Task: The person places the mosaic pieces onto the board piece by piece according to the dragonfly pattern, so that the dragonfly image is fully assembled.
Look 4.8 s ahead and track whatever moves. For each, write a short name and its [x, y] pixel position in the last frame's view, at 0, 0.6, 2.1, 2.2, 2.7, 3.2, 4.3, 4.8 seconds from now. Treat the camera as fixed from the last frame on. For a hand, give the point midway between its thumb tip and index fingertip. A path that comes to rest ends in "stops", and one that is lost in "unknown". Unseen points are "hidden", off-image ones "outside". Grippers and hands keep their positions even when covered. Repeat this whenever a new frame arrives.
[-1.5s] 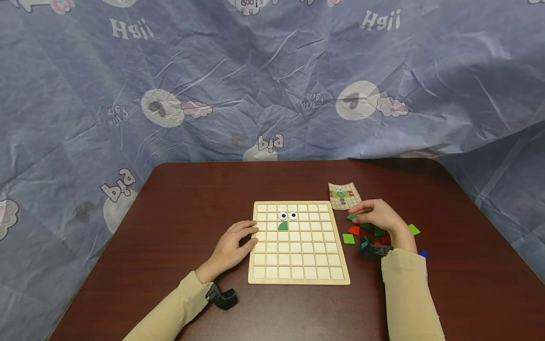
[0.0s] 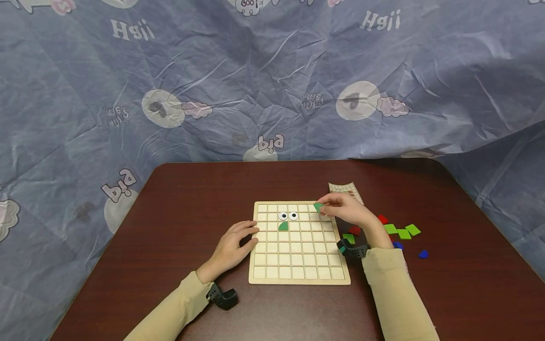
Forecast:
dark green quarter-circle tile: [318, 207] [304, 213] [293, 227] stops
right hand: [324, 207] [312, 214] [300, 225] [300, 225] [312, 218] [338, 208] [367, 216] [367, 219]

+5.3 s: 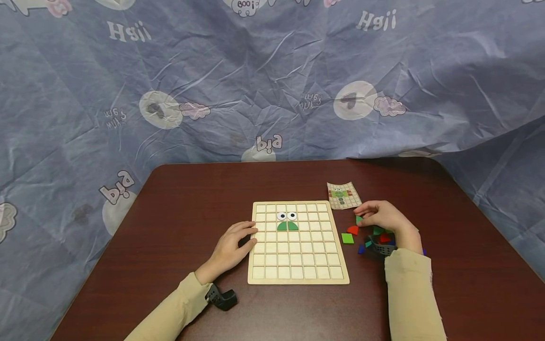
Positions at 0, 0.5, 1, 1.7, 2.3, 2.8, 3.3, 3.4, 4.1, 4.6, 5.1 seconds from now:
dark green quarter-circle tile: [359, 221] [360, 218] [350, 202] [310, 209] [294, 221] [285, 229] [282, 231] [282, 231] [281, 235] stops
right hand: [362, 219] [361, 218] [354, 202] [317, 208] [300, 219] [293, 231] [289, 233] [289, 233] [287, 240] [287, 236] [299, 224]

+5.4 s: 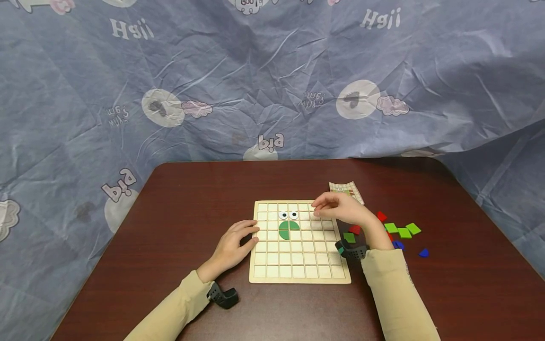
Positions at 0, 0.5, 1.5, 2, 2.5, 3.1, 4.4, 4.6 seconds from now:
dark green quarter-circle tile: [380, 230] [380, 230] [380, 230] [380, 230] [380, 229] [379, 229] [354, 204] [346, 202]
right hand: [320, 211] [356, 203] [388, 223] [389, 226] [383, 227] [383, 229] [360, 205] [352, 203]

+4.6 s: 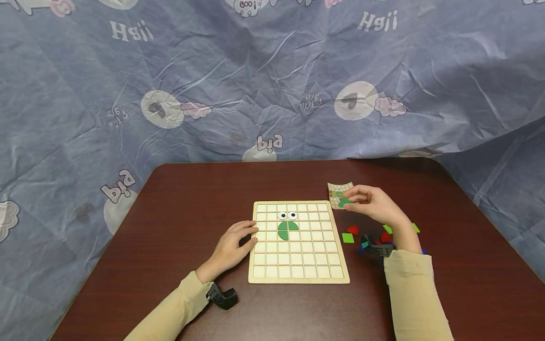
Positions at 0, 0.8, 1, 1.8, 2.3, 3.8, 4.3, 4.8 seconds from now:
dark green quarter-circle tile: [344, 202] [306, 222] [301, 227] [293, 235] stops
right hand: [350, 203] [315, 220] [309, 225] [302, 232] [301, 232] [313, 222] [339, 217] [358, 224]

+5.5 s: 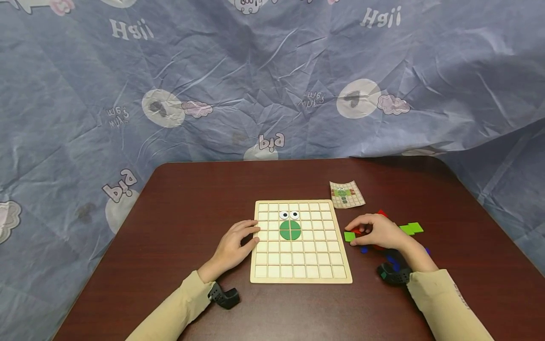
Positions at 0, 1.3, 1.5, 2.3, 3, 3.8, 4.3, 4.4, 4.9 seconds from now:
lime green square tile: [350, 237] [325, 223] [317, 224] [308, 224] stops
right hand: [354, 237] [329, 224] [322, 223] [312, 225] [311, 226] [343, 210] [368, 206] [375, 205] [396, 213]

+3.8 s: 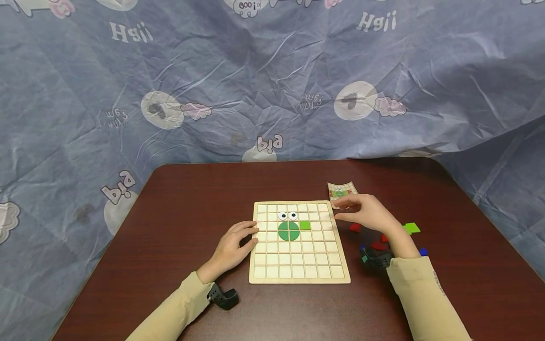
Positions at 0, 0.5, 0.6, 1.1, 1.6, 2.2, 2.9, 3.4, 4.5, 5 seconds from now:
lime green square tile: [390, 228] [390, 228] [390, 228] [390, 228] [390, 228] [389, 225] [386, 221] [376, 209] [326, 216] [314, 226]
right hand: [341, 211] [365, 206] [372, 205] [393, 213] [398, 221] [395, 226] [391, 222] [383, 210] [333, 220] [321, 231]

